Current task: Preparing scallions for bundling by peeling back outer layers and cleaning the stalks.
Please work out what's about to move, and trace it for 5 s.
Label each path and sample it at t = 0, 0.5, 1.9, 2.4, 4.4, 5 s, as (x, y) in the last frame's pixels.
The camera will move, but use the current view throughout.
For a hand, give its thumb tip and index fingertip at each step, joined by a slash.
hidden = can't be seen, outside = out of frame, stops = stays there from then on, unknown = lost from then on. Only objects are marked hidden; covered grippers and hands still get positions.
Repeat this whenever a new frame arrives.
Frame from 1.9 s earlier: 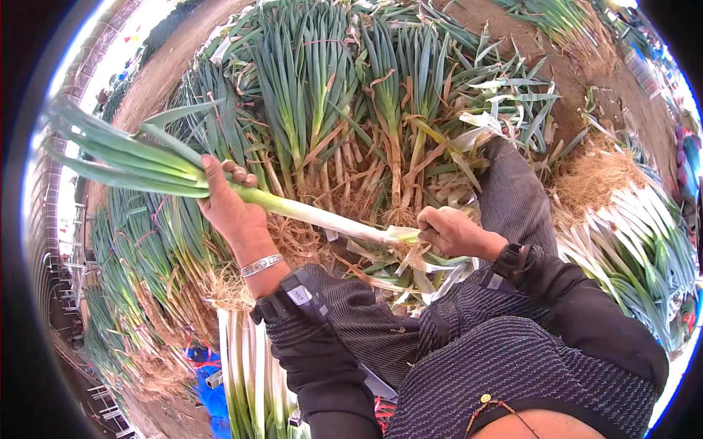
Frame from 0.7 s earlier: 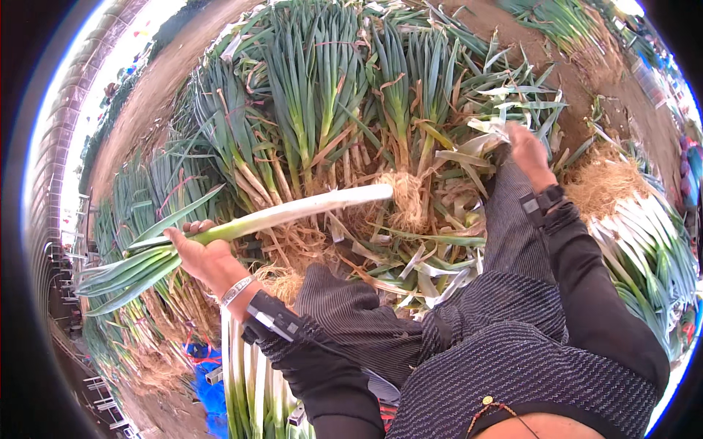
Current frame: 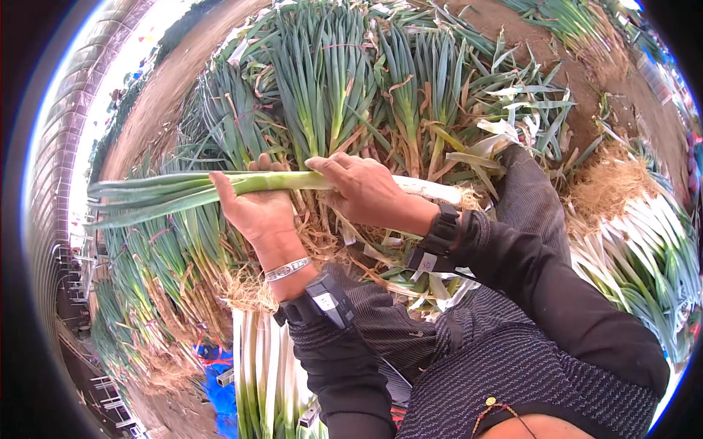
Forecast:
long scallion with green leaves: (280, 180) (287, 182) (302, 192) (284, 201) (274, 202) (269, 205)
left hand: (211, 173)/(235, 168) (245, 150)/(256, 135) (252, 148)/(275, 142) (213, 170)/(241, 155) (204, 176)/(220, 174) (202, 186)/(212, 186)
right hand: (329, 196)/(315, 163) (304, 179)/(295, 176) (308, 230)/(305, 195) (390, 270)/(376, 255) (369, 218)/(367, 201) (362, 207)/(369, 200)

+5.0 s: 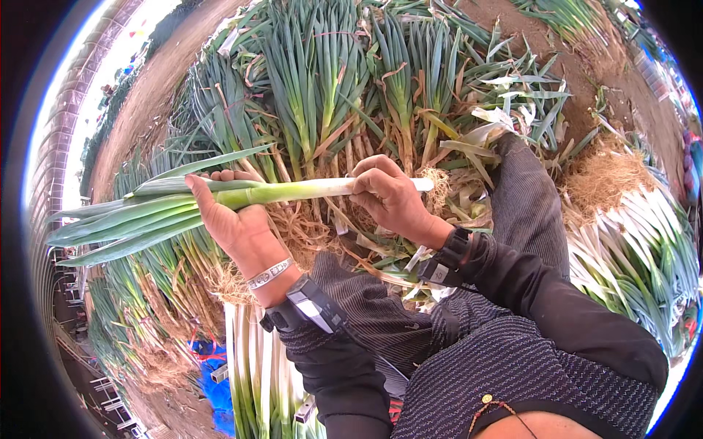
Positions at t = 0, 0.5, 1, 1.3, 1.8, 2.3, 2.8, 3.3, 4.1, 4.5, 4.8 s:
long scallion with green leaves: (258, 194) (281, 180) (275, 191) (274, 187) (277, 193) (285, 192) (314, 182) (324, 191) (346, 184) (343, 189) (340, 178)
green outer scallion leaf: hidden hidden hidden hidden hidden hidden (286, 117) (326, 128) (370, 124) (444, 124) (458, 129)
left hand: (188, 177)/(200, 176) (226, 158)/(233, 162) (216, 176)/(228, 180) (210, 166)/(216, 174) (213, 169)/(221, 176) (236, 155)/(241, 158) (281, 134)/(291, 130) (302, 135)/(301, 129) (331, 148)/(311, 131) (341, 155)/(329, 142) (332, 145)/(320, 135)
right hand: (355, 195)/(362, 187) (314, 185)/(302, 152) (368, 191)/(366, 167) (388, 196)/(386, 179) (388, 190)/(388, 191) (369, 208)/(362, 201) (325, 188)/(311, 173) (332, 200)/(318, 167) (367, 199)/(363, 179) (460, 163)/(433, 143) (396, 170)/(389, 121)

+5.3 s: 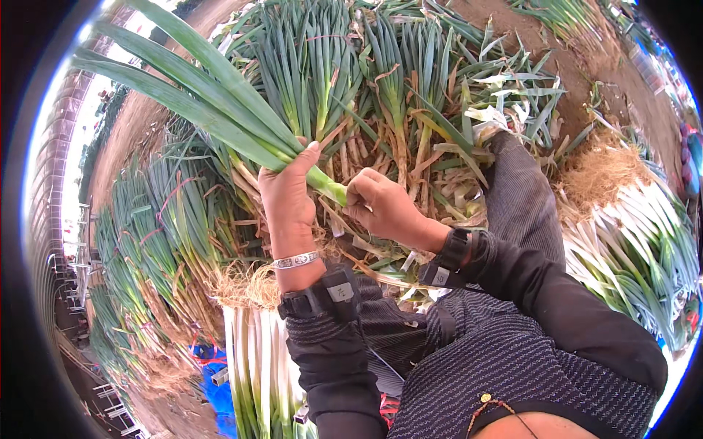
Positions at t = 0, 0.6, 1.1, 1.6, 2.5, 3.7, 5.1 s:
long scallion with green leaves: (325, 184) (274, 186) (249, 209) (233, 219) (229, 245) (221, 252) (224, 243)
left hand: (314, 145)/(300, 139) (241, 144)/(238, 159) (188, 175)/(193, 189) (161, 209)/(181, 203) (144, 291)/(162, 232) (138, 296)/(150, 246) (149, 272)/(167, 244)
right hand: (349, 212)/(353, 197) (356, 246)/(354, 237) (429, 227)/(428, 223) (436, 165)/(440, 150) (389, 228)/(390, 224) (434, 241)/(427, 231) (407, 222)/(389, 203)

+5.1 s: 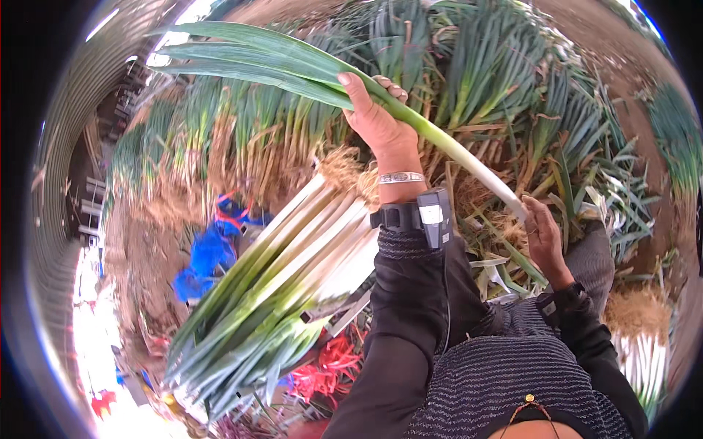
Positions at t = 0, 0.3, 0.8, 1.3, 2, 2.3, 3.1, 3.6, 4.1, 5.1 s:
long scallion with green leaves: (412, 119) (323, 165) (217, 257) (261, 268) hidden hidden hidden hidden hidden hidden
thick scallion with a bent leaf: (537, 157) (537, 157) (537, 157) (537, 157) (537, 157) (537, 157) (546, 136) (540, 117) (501, 132) (447, 109)
withered yellow scallion leaf: hidden hidden hidden hidden hidden hidden hidden hidden (518, 117) (494, 171)
left hand: (341, 75)/(362, 76) (231, 163)/(257, 150) (170, 288)/(177, 285) (251, 283)/(242, 289) (319, 203)/(312, 198) (304, 211)/(298, 209) (344, 145)/(340, 142) (511, 110)/(521, 121) (501, 91)/(494, 84) (432, 61)/(436, 67)
right hand: (528, 220)/(528, 197) (487, 192)/(477, 169) (350, 169)/(323, 165) (380, 157)/(362, 143) (527, 232)/(528, 231) (513, 222)/(515, 220) (518, 175)/(515, 180) (553, 282)/(537, 252) (515, 180)/(516, 157) (515, 220)/(518, 212)

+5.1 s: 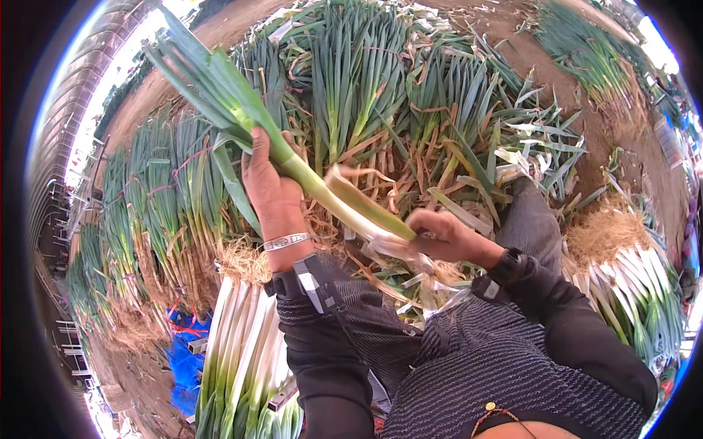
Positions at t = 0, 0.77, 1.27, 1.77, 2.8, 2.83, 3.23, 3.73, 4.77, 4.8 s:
thick scallion with a bent leaf: (294, 167) (320, 162) (365, 157) (366, 175) (373, 190) (377, 188) (358, 177) (337, 173) stops
long folded green scallion leaf: hidden hidden (330, 102) (378, 119) (531, 148) (549, 150) hidden hidden hidden hidden
left hand: (254, 130)/(264, 130) (291, 126)/(278, 122) (327, 132)/(314, 130) (359, 134)/(347, 122) (381, 152)/(373, 146) (382, 151)/(375, 145) (360, 135)/(346, 129) (324, 139)/(319, 140) (325, 122)/(320, 122) (320, 121)/(319, 122)
right hand: (412, 245)/(411, 235) (337, 189)/(331, 149) (365, 162)/(361, 142) (377, 175)/(371, 155) (515, 164)/(499, 155) (529, 151)/(512, 142) (402, 241)/(402, 217) (397, 226)/(403, 216) (419, 239)/(424, 231) (423, 235)/(427, 225)

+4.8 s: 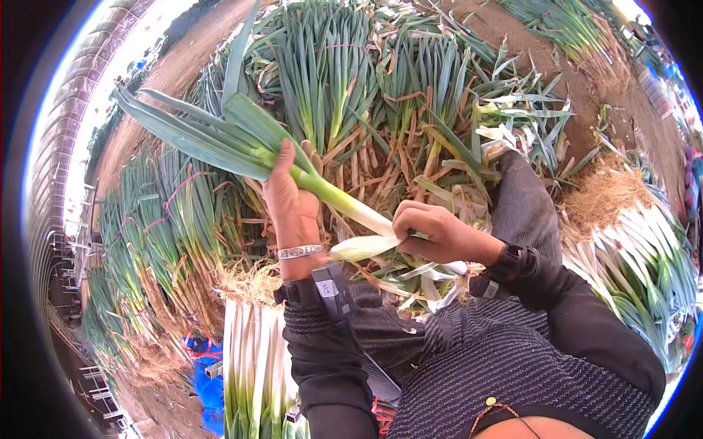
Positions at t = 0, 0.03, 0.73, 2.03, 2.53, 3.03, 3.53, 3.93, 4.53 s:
thick scallion with a bent leaf: (311, 183) (308, 182) (247, 220) (245, 215) (245, 216) (244, 221) (250, 210) (256, 204) (249, 195)
pale scallion sheath strip: (373, 246) (377, 244) (512, 182) hidden hidden hidden hidden hidden hidden
left hand: (288, 139)/(285, 138) (283, 139)/(284, 139) (194, 198)/(205, 200) (186, 192)/(200, 193) (180, 192)/(193, 190) (185, 196)/(197, 198) (196, 186)/(202, 190) (206, 182)/(210, 190) (216, 190)/(211, 189)
right hand: (402, 240)/(405, 231) (405, 236)/(407, 225) (523, 188)/(520, 183) (406, 230)/(403, 210) (402, 235)/(407, 222) (500, 235)/(487, 226) (416, 226)/(420, 214) (420, 214)/(424, 209) (428, 191)/(439, 186)

